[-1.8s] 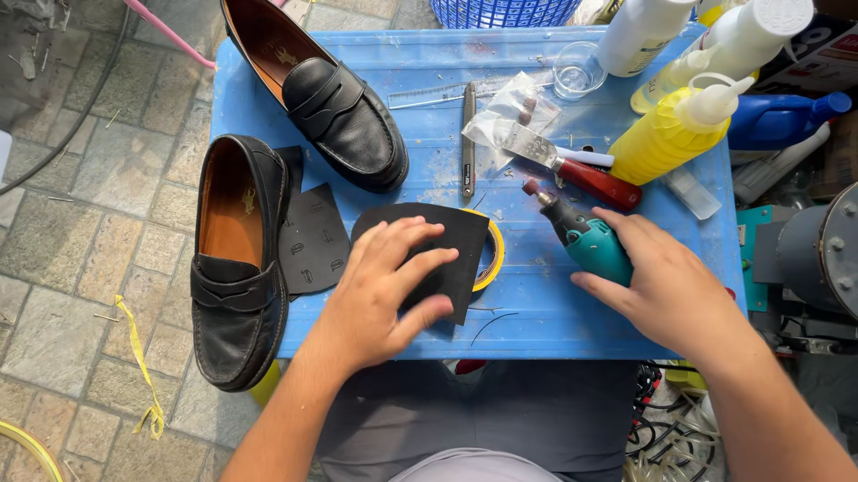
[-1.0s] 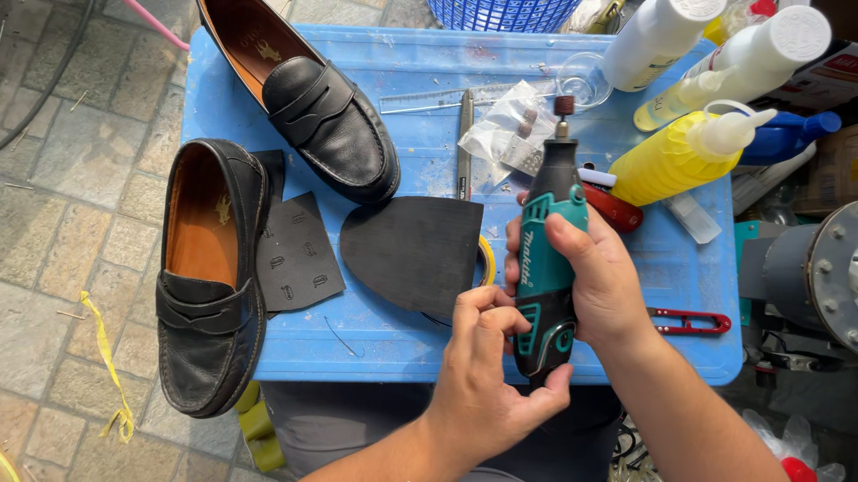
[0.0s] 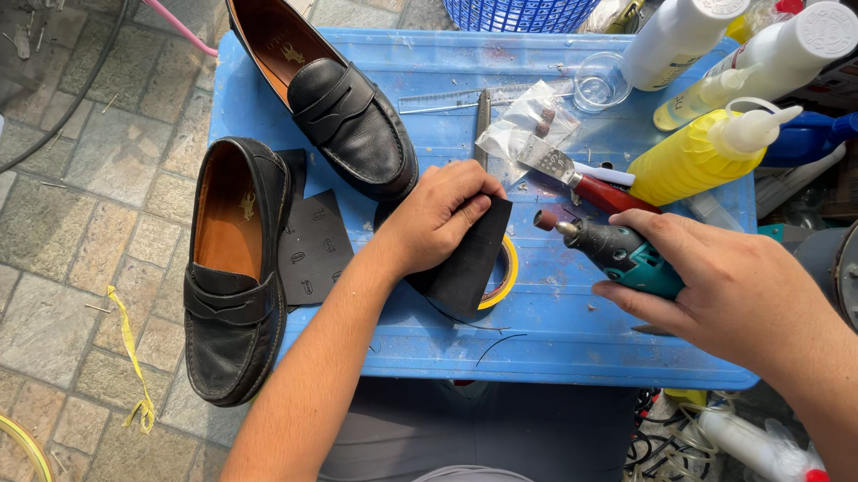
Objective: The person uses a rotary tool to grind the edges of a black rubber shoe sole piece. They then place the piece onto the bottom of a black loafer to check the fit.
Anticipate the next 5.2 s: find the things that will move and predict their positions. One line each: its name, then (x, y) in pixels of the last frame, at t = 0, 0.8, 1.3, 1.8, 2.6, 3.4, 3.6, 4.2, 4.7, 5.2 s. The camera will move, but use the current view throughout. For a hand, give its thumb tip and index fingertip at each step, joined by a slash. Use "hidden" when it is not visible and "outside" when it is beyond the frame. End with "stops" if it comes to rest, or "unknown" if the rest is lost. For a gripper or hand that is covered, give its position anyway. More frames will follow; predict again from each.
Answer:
teal and black rotary tool: (635, 262) (591, 249) (577, 279) (579, 268) (575, 287) (581, 308) (607, 289) (605, 285) (597, 278) (591, 313)
left hand: (488, 201)/(497, 197) (489, 208)/(495, 205) (489, 208)/(494, 210) (489, 209)/(496, 211) (493, 207)/(497, 207) (492, 197)/(486, 183) (501, 292)/(471, 221) (469, 315)/(470, 247) (470, 301)/(469, 247) (472, 302)/(473, 241)
right hand: (607, 298)/(627, 220) (568, 278)/(586, 212) (555, 308)/(561, 243) (554, 297)/(568, 234) (548, 309)/(560, 250) (555, 337)/(567, 271) (576, 320)/(597, 251) (574, 315)/(586, 248) (570, 307)/(581, 242) (570, 343)/(572, 281)

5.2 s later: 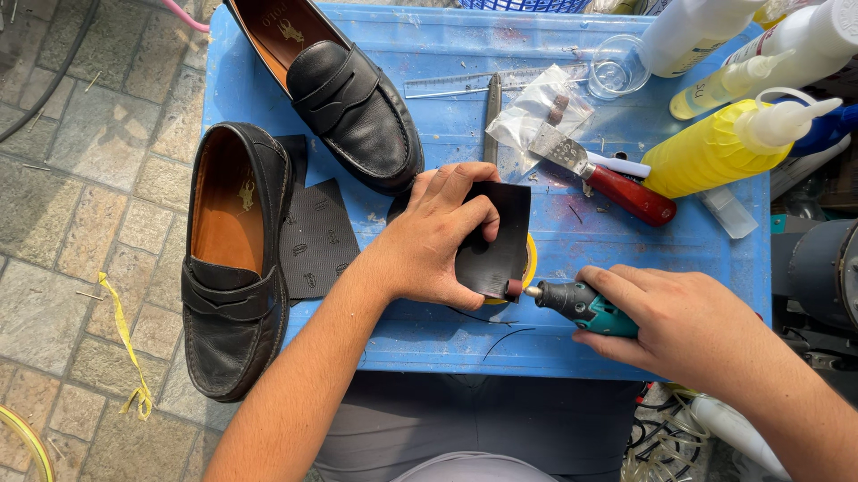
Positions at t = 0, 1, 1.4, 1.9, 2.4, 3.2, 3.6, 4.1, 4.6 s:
teal and black rotary tool: (602, 311) (605, 295) (603, 320) (614, 255) (621, 246) (612, 261) (616, 256) (606, 283) (617, 259)
left hand: (480, 299)/(482, 237) (478, 299)/(481, 233) (479, 297)/(482, 232) (466, 312)/(508, 173) (462, 319)/(516, 177) (470, 313)/(518, 195) (468, 313)/(516, 194) stops
right hand: (579, 341)/(583, 277) (582, 330)/(588, 263) (575, 350)/(576, 282) (583, 288)/(595, 220) (596, 272)/(614, 213) (587, 289)/(593, 224) (582, 289)/(597, 218) (577, 312)/(584, 248) (584, 293)/(598, 218)

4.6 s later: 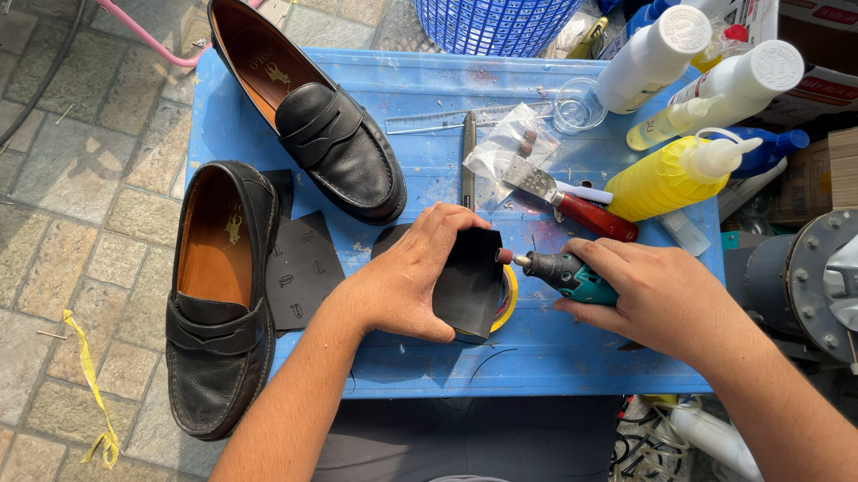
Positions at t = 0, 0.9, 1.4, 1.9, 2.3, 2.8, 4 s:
teal and black rotary tool: (585, 280) (583, 303) (578, 334) (583, 323) (580, 345) (581, 337) (584, 345)
left hand: (451, 332)/(484, 223) (453, 332)/(481, 219) (457, 330)/(483, 217) (457, 330)/(483, 216) (461, 329)/(482, 212) (463, 327)/(483, 214) (470, 322)/(479, 206)
right hand: (556, 312)/(565, 242) (553, 333)/(564, 264) (548, 366)/(552, 297) (551, 354)/(561, 284) (551, 381)/(555, 308) (550, 368)/(561, 300) (552, 377)/(569, 304)

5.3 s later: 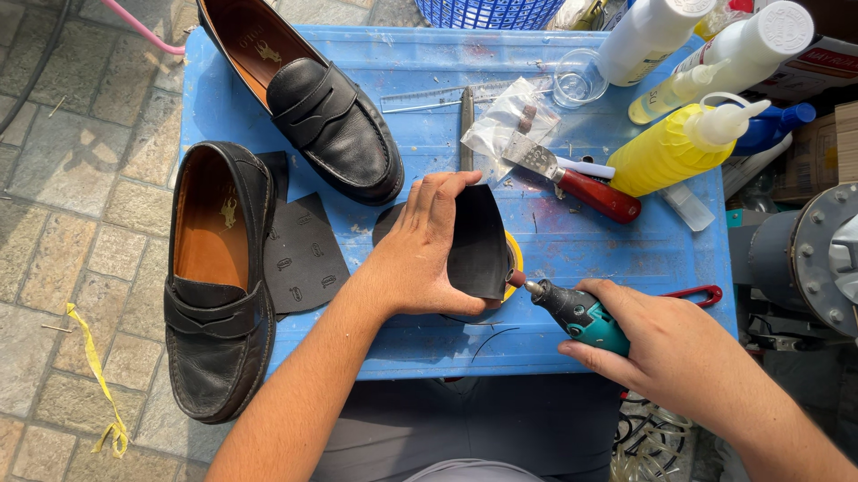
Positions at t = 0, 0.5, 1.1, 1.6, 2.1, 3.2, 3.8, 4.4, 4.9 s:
teal and black rotary tool: (594, 321) (585, 327) (586, 311) (589, 331) (586, 337) (600, 264) (595, 269) (596, 271) (590, 291)
black rubber sole piece: (448, 244) (448, 242) (448, 242) (449, 242) (449, 243) (449, 264) stops
left hand: (482, 302)/(474, 174) (480, 296)/(474, 176) (482, 295)/(473, 179) (482, 297)/(474, 178) (485, 300)/(475, 178) (453, 325)/(498, 222) stops
right hand: (561, 354)/(579, 291) (557, 359)/(570, 298) (550, 342)/(567, 278) (558, 361)/(569, 298) (557, 370)/(565, 301) (579, 294)/(592, 227) (570, 300)/(583, 233) (567, 303)/(579, 235) (563, 323)/(565, 256)

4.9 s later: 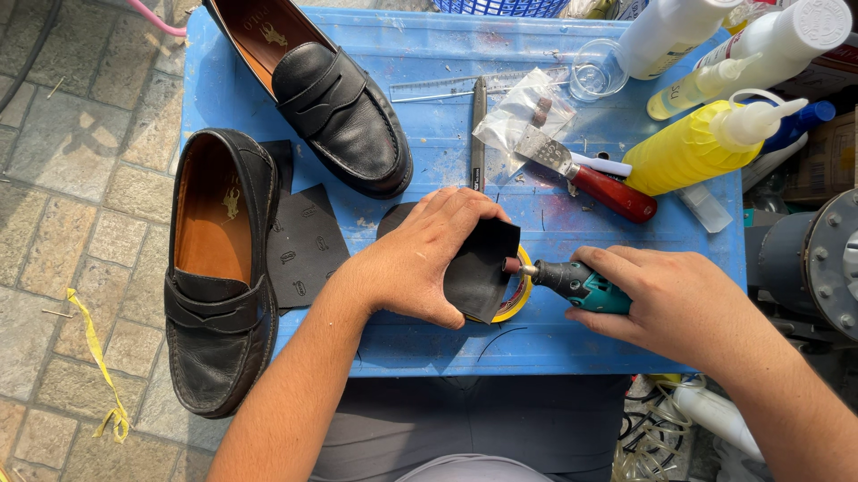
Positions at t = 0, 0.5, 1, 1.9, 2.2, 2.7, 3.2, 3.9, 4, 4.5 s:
teal and black rotary tool: (598, 289) (607, 262) (599, 280) (598, 290) (594, 305) (600, 280) (595, 308) (599, 298) (600, 301) (601, 292)
left hand: (458, 320)/(503, 217) (459, 319)/(502, 216) (458, 318)/(498, 217) (460, 318)/(497, 211) (460, 315)/(497, 212) (462, 312)/(494, 206) (474, 309)/(494, 204) (480, 306)/(489, 194) stops
right hand: (569, 321)/(573, 253) (580, 296)/(594, 227) (568, 312)/(578, 241) (567, 319)/(577, 250) (563, 336)/(569, 267) (571, 311)/(585, 245) (561, 345)/(567, 273) (576, 329)/(581, 264) (575, 331)/(585, 268) (576, 325)/(588, 261)

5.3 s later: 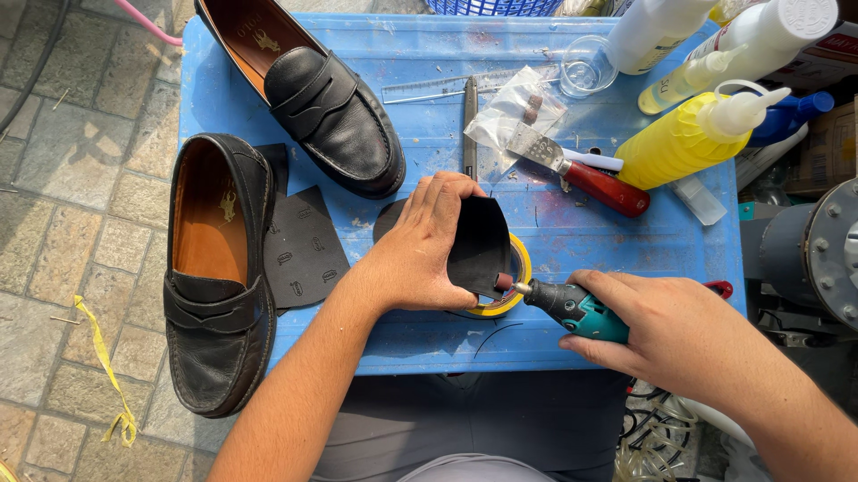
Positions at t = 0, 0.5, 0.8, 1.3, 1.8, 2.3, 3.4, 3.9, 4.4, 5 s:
teal and black rotary tool: (590, 315) (595, 307) (593, 313) (590, 322) (589, 334) (616, 273) (603, 267) (610, 278) (605, 284) (650, 289)
black rubber sole piece: (449, 242) (449, 241) (450, 239) (451, 239) (451, 237) (451, 227) (451, 231) (450, 232) (451, 234) (468, 263)
left hand: (472, 298)/(481, 189) (477, 300)/(481, 190) (475, 295)/(480, 191) (474, 294)/(478, 187) (477, 288)/(476, 189) (501, 271)/(463, 173) (493, 274)/(461, 177) (491, 276)/(462, 179) (488, 283)/(465, 178) (430, 339)/(512, 216)
right hand: (571, 349)/(575, 281) (570, 338)/(580, 270) (567, 344)/(586, 277) (568, 355)/(584, 286) (566, 369)/(573, 296) (595, 302)/(606, 237) (576, 298)/(587, 232) (587, 304)/(593, 245) (581, 314)/(587, 250) (607, 323)/(623, 261)

